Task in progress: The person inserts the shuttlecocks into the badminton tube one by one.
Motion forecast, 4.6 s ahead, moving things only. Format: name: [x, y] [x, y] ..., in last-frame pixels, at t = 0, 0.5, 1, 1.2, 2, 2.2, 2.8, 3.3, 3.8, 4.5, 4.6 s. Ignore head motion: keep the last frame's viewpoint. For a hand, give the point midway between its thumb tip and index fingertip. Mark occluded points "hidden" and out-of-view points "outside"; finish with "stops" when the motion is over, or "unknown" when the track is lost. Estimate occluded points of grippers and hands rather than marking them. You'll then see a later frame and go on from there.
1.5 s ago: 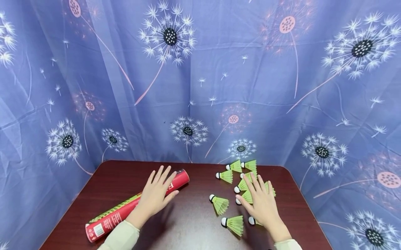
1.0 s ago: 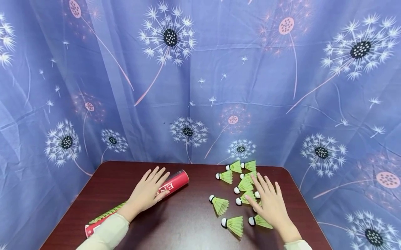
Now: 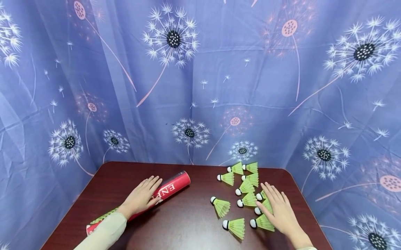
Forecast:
yellow-green shuttlecock: [263, 208] [263, 208] [263, 208] [263, 208] [266, 207] [266, 207] [268, 206] [270, 203] [271, 196] [263, 184] [262, 183]
left hand: [163, 189] [162, 193] [162, 194] [162, 194] [161, 196] [161, 196] [161, 198] stops
right hand: [261, 193] [270, 194] [275, 198] [275, 200] [274, 204] [274, 205] [276, 205] [278, 202] [282, 197] [274, 185] [273, 184]

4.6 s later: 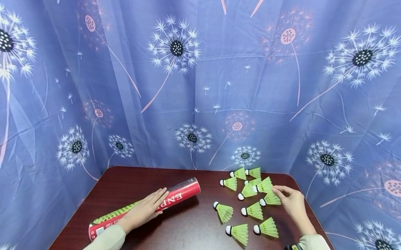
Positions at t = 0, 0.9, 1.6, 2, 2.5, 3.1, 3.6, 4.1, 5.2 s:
yellow-green shuttlecock: [264, 186] [249, 180] [234, 181] [223, 183] [215, 185] [208, 188] [207, 188] [207, 189] hidden
left hand: [167, 203] [168, 204] [170, 205] [173, 205] stops
right hand: [275, 189] [260, 183] [243, 183] [233, 184] [224, 186] [215, 190] [213, 192] stops

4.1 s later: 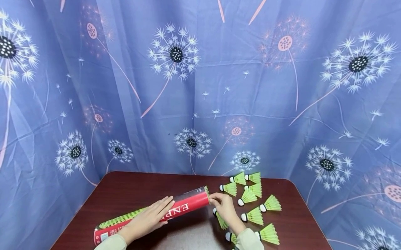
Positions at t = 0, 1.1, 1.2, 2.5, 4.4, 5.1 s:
yellow-green shuttlecock: [269, 235] [269, 235] [269, 235] [269, 235] [270, 231] [265, 210]
right hand: [211, 200] [210, 199] [212, 198] [260, 199] [280, 233] [276, 213]

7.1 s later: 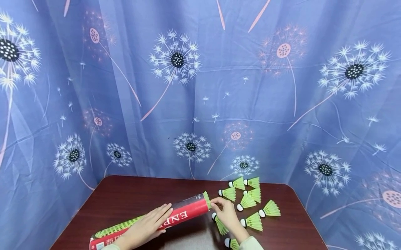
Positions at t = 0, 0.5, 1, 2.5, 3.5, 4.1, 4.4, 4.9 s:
yellow-green shuttlecock: [253, 222] [253, 222] [253, 222] [253, 222] [253, 222] [253, 221] [253, 221] [250, 213]
right hand: [212, 203] [212, 206] [208, 208] [241, 206] [265, 217] [262, 223] [262, 223] [260, 216]

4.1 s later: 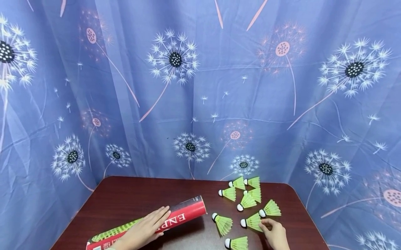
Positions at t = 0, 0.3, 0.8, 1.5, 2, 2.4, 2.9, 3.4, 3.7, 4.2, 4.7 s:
yellow-green shuttlecock: [253, 222] [252, 222] [249, 213] [238, 202] [230, 198] [225, 198] [217, 199] [211, 201] [209, 202] [207, 204] [205, 205]
right hand: [262, 223] [262, 223] [260, 216] [248, 205] [241, 201] [234, 201] [226, 201] [218, 204] [215, 206] [213, 205] [209, 208]

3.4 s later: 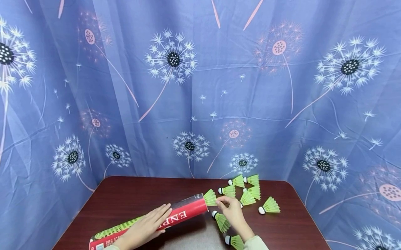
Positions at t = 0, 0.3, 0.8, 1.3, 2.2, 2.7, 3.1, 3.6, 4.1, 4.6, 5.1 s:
right hand: [218, 202] [215, 204] [213, 203] [209, 206] [208, 208] [219, 203] [237, 199] [264, 194] [280, 200] [280, 209] [280, 211]

